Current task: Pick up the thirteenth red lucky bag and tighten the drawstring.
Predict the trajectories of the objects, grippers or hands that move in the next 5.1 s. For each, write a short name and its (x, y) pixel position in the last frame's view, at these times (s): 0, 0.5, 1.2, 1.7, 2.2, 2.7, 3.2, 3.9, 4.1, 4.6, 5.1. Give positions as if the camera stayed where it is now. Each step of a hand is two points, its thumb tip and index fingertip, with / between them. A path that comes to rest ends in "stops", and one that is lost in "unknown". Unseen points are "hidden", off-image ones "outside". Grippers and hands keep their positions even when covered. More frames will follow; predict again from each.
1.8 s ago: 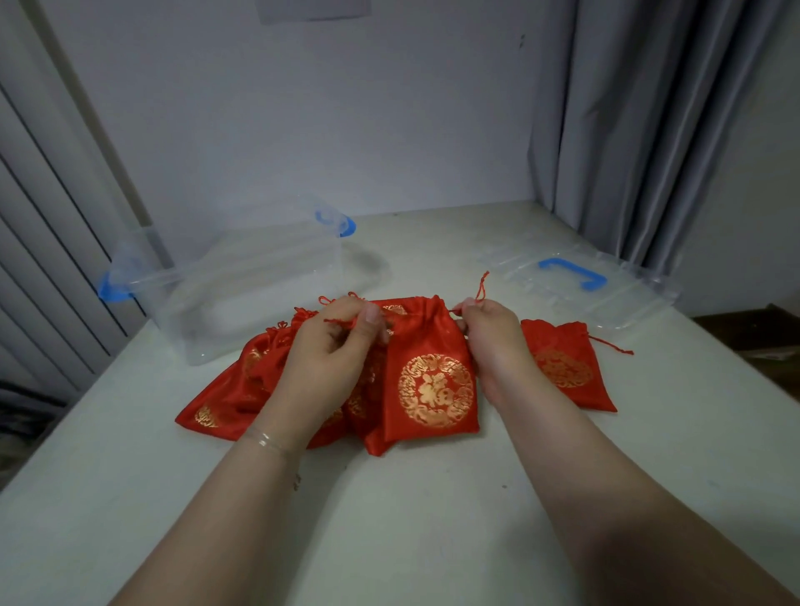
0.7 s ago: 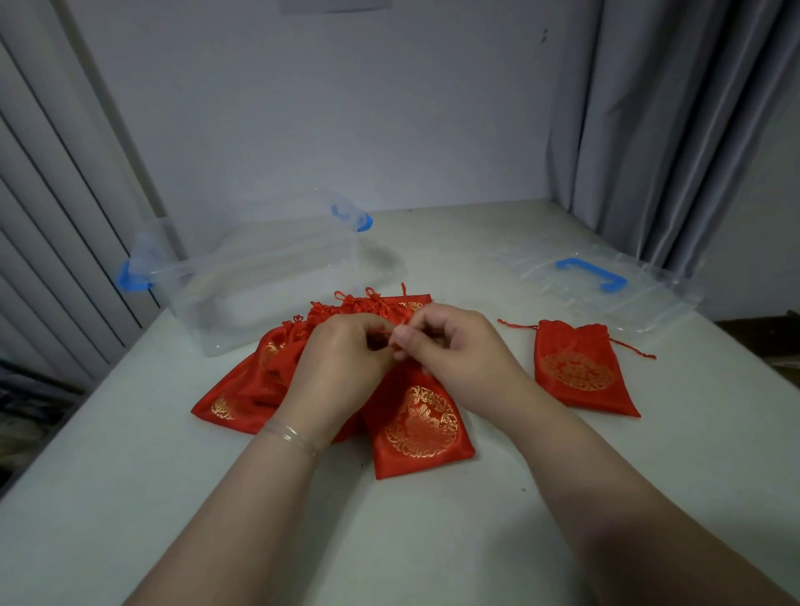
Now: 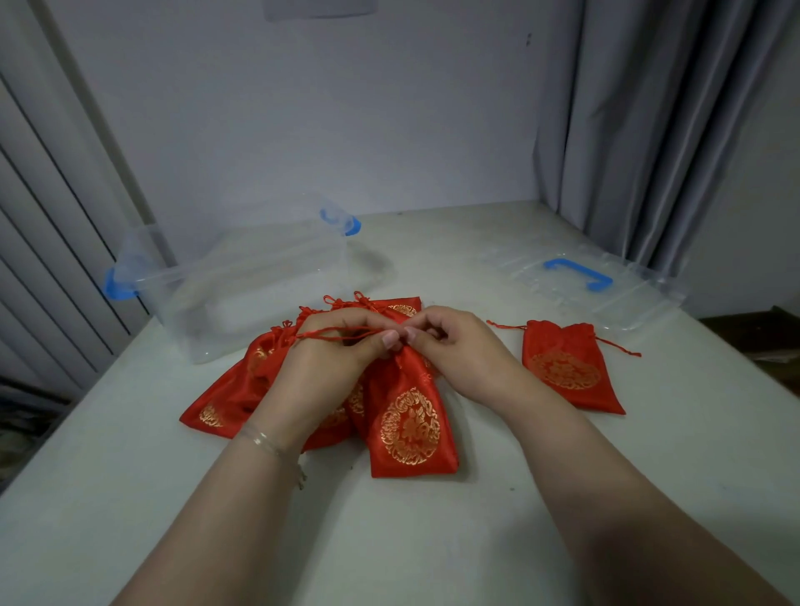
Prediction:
red lucky bag with gold emblem: (411, 420) (424, 392) (411, 386) (375, 402) (380, 410) (414, 390) (448, 407) (388, 420) (383, 422) (388, 432) (411, 403)
left hand: (394, 335)/(402, 333) (386, 338)/(381, 325) (377, 329)/(372, 317) (396, 336)/(394, 329) (413, 321)/(412, 315) (390, 326)/(390, 335) (425, 343)/(415, 346) (401, 324)/(390, 343) (403, 352)/(396, 339) (409, 353)/(403, 356) (391, 336)/(393, 326)
right hand: (400, 331)/(395, 337) (403, 316)/(414, 328) (410, 322)/(413, 332) (402, 331)/(392, 320) (412, 344)/(406, 338) (432, 313)/(435, 314) (424, 326)/(424, 328) (409, 334)/(406, 333) (407, 332)/(403, 334) (399, 332)/(387, 320) (399, 327)/(408, 333)

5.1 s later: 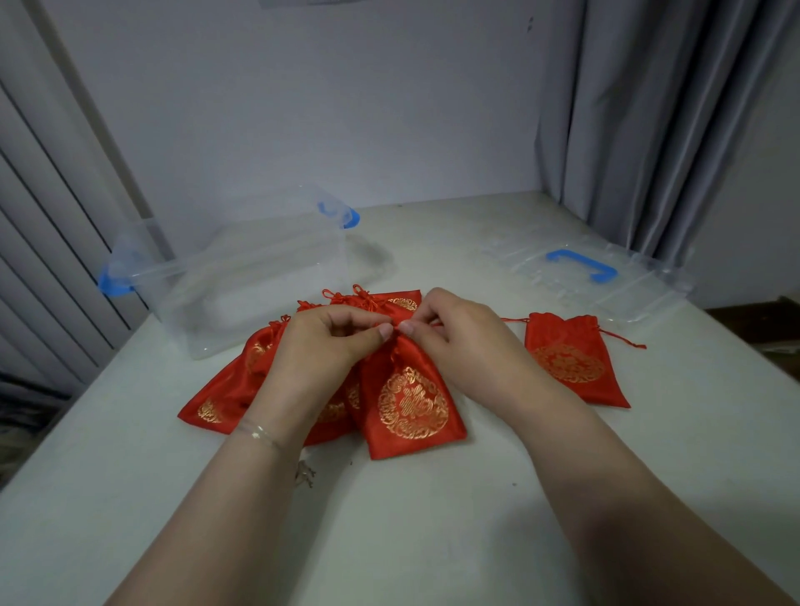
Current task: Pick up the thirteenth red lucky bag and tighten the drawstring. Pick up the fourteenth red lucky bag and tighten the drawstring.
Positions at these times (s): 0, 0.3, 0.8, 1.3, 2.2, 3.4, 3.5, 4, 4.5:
red lucky bag with gold emblem: (411, 397) (418, 396) (399, 397) (384, 397) (402, 376) (397, 363) (399, 357) (428, 405) (454, 352)
red lucky bag with gold emblem: (571, 359) (571, 359) (571, 359) (571, 359) (571, 359) (571, 359) (571, 359) (571, 359) (593, 357)
left hand: (391, 330)/(392, 320) (390, 336)/(389, 327) (396, 331)/(390, 324) (392, 324)/(399, 320) (409, 329)/(413, 329) (399, 324)/(392, 330) (392, 322)/(388, 330) (414, 353)/(411, 347) (411, 372)/(403, 324)
right hand: (398, 321)/(408, 327) (394, 333)/(410, 345) (406, 313)/(408, 323) (399, 311)/(409, 320) (420, 347)/(412, 339) (424, 321)/(426, 329) (425, 319)/(428, 324) (422, 314)/(421, 308) (506, 319)/(519, 297)

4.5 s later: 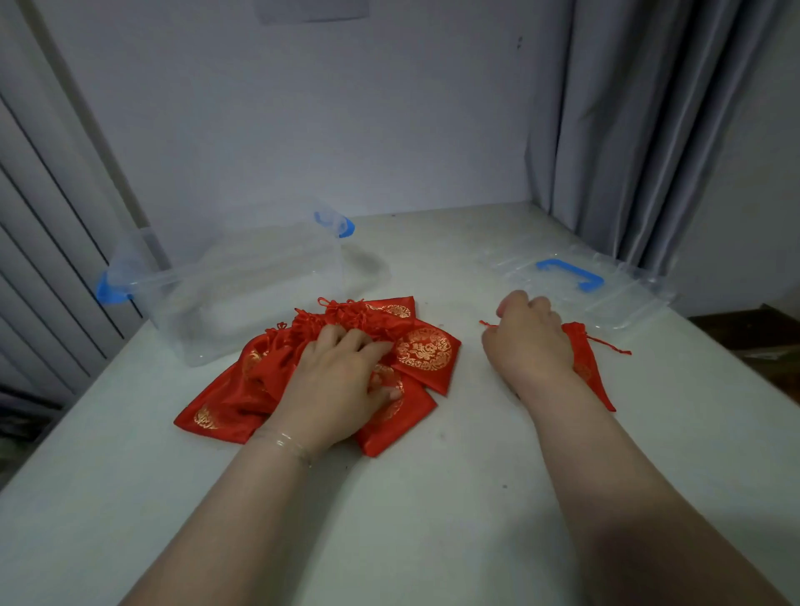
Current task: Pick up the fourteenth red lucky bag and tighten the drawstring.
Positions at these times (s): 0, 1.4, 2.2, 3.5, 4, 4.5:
red lucky bag with gold emblem: (580, 362) (398, 382) (411, 363) (392, 390) (401, 400) (403, 385)
left hand: (405, 377)/(397, 331) (369, 304)/(396, 337) (356, 291)/(388, 322) (371, 343)/(379, 336) (385, 340)/(398, 341) (386, 329)/(384, 317)
right hand: (497, 326)/(510, 305) (415, 304)/(403, 288) (455, 288)/(454, 309) (407, 292)/(412, 336) (411, 319)/(412, 331) (410, 334)/(418, 350)

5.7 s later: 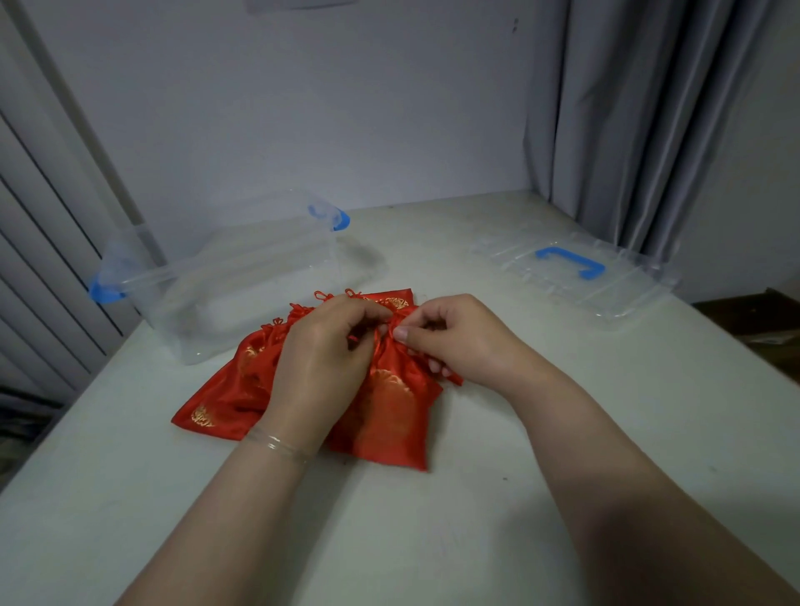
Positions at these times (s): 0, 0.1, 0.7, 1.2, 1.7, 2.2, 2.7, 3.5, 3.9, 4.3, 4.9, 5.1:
red lucky bag with gold emblem: (390, 407) (383, 405) (388, 395) (409, 396) (419, 409) (399, 399) (398, 403) (401, 388) (402, 381) (404, 393) (394, 399) (391, 397)
left hand: (373, 331)/(389, 316) (368, 329)/(384, 318) (380, 322)/(388, 320) (408, 336)/(399, 350) (407, 323)/(412, 350) (397, 334)/(394, 319) (385, 337)/(389, 328) (383, 319)/(383, 310) (376, 331)/(371, 322) (385, 325)/(379, 316) (373, 331)/(387, 319) (376, 320)/(389, 310)
right hand: (392, 329)/(398, 341) (393, 326)/(402, 341) (414, 320)/(416, 325) (431, 324)/(435, 328) (417, 323)/(415, 330) (392, 322)/(389, 321) (391, 341)/(385, 327) (397, 310)/(401, 323) (393, 307)/(388, 302) (392, 315)/(399, 323) (382, 319)/(390, 324) (390, 298)/(413, 329)

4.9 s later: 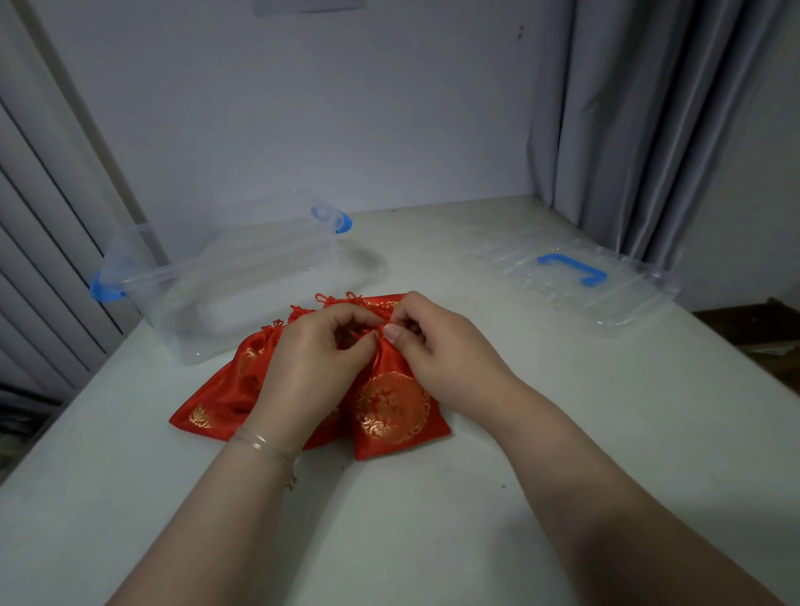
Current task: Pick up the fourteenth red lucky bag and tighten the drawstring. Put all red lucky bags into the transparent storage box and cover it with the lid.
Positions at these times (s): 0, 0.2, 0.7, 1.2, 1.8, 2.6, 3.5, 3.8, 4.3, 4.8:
red lucky bag with gold emblem: (414, 287) (414, 287) (414, 287) (414, 287) (414, 287) (414, 287) (414, 287) (414, 287) (414, 287) (465, 318)
red lucky bag with gold emblem: (394, 404) (390, 401) (384, 411) (373, 419) (361, 420) (394, 397) hidden hidden hidden hidden
transparent storage box with blue latches: (229, 280) (229, 280) (229, 280) (229, 280) (229, 280) (229, 280) (349, 261) (359, 261) (354, 258) (355, 267)
bunch of red lucky bags: hidden hidden hidden hidden hidden (360, 333) (398, 100) (374, 153) (340, 219) (316, 220)
bunch of red lucky bags: hidden hidden hidden hidden hidden (314, 379) (314, 379) (314, 379) (314, 379) (330, 388)
left hand: (374, 335)/(388, 323) (377, 324)/(390, 314) (391, 326)/(391, 322) (381, 329)/(384, 329) (362, 339)/(363, 343) (306, 283)/(299, 255) (340, 247)/(343, 253) (360, 254)/(361, 245) (339, 258)/(330, 247) (272, 368)/(273, 331)
right hand: (383, 323)/(391, 328) (392, 302)/(414, 334) (396, 327)/(396, 329) (393, 325)/(396, 334) (396, 354)/(397, 359) (359, 389)/(392, 298) (433, 218)/(432, 206) (384, 197)/(385, 186) (395, 192)/(395, 188) (377, 361)/(402, 319)

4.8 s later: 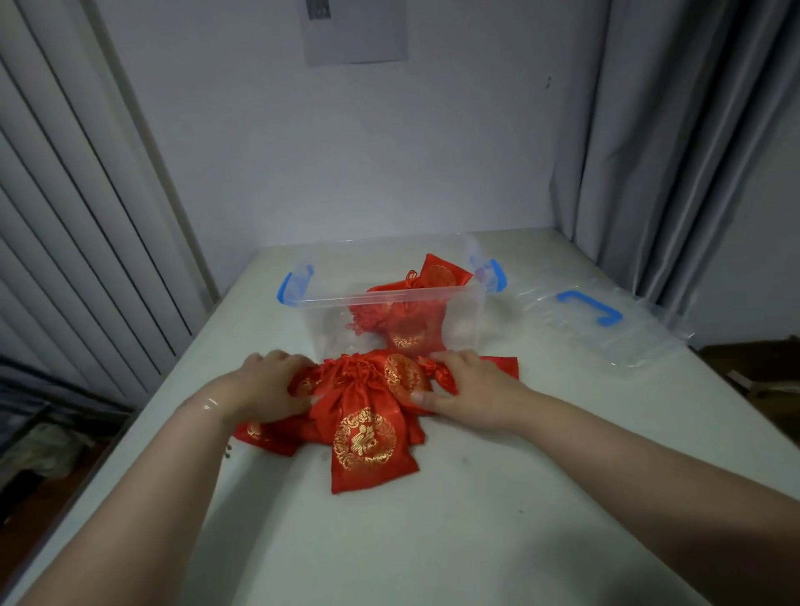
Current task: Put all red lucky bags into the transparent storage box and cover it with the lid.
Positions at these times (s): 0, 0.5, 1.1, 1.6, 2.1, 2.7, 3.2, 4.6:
transparent lid with blue handle: (592, 314) (592, 314) (592, 314) (592, 314) (592, 314) (595, 310) (421, 216) (390, 259)
bunch of red lucky bags: (372, 415) (380, 420) (447, 296) (398, 303) (393, 323) stops
bunch of red lucky bags: (288, 419) (300, 427) (332, 380) (325, 347) (374, 223) (369, 288) stops
left hand: (317, 390)/(317, 357) (336, 424)/(350, 378) (343, 380)/(339, 364) (343, 339)/(341, 325) (374, 244)/(374, 223) (328, 261)/(325, 273) (296, 256)/(308, 250) (295, 275)/(302, 269)
right hand: (411, 392)/(431, 351) (372, 442)/(376, 363) (454, 308)/(435, 288) (402, 291)/(398, 275) (522, 283)/(515, 271) (562, 332)/(573, 322) (457, 263)/(447, 247) (464, 265)/(482, 250)

